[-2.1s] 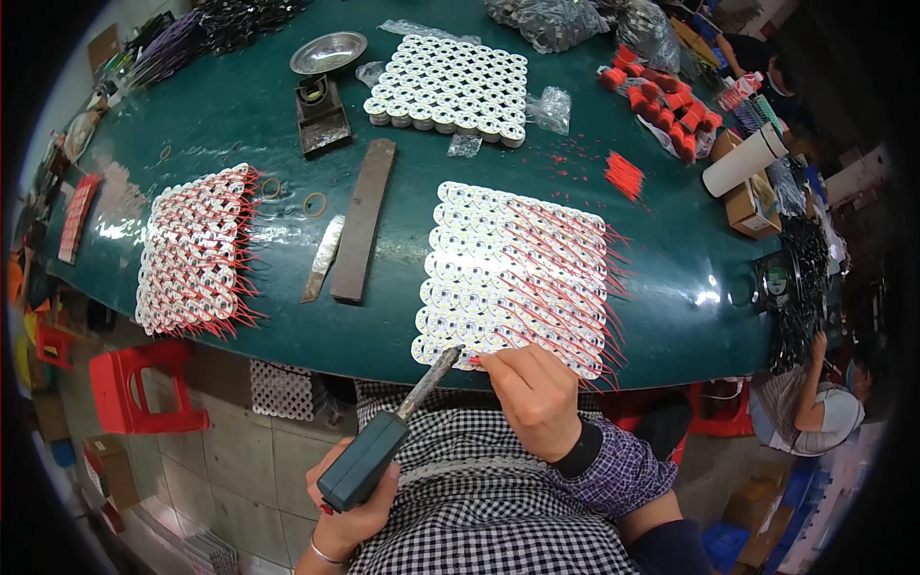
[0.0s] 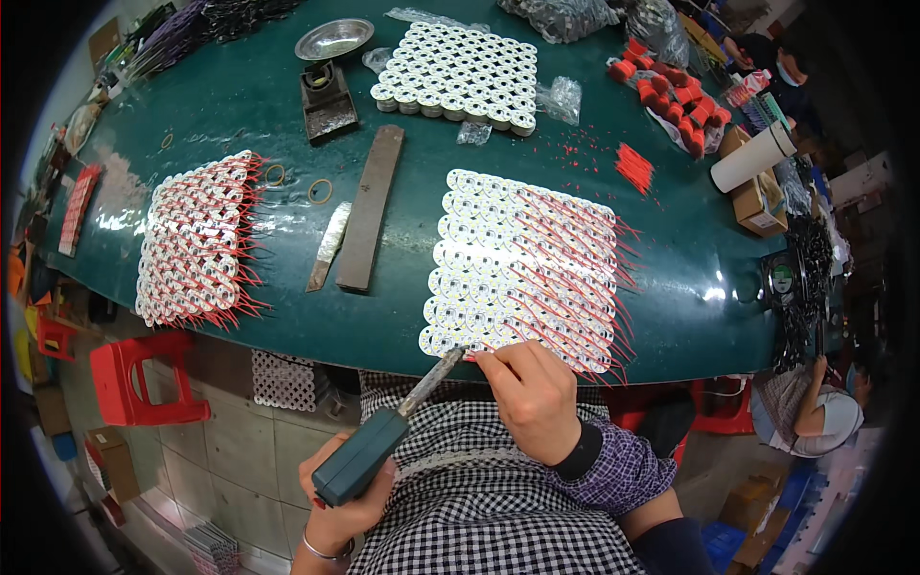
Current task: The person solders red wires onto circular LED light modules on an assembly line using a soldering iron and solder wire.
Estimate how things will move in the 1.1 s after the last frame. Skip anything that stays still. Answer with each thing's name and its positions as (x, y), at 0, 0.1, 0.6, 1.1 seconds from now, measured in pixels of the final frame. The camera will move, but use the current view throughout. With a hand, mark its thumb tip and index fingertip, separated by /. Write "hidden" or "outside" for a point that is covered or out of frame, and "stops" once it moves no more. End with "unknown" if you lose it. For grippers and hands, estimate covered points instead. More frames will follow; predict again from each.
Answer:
soldering iron with dark teal handle: (377, 437) (368, 440) (371, 422) (385, 411)
short red wire: (474, 356) (477, 354) (479, 332) (479, 330)
left hand: (388, 465)/(380, 450) (383, 469)/(372, 451) (386, 455)/(373, 432) (394, 442)/(385, 423)
right hand: (493, 375)/(486, 355) (493, 377)/(487, 355) (497, 346)/(490, 330) (497, 346)/(489, 329)

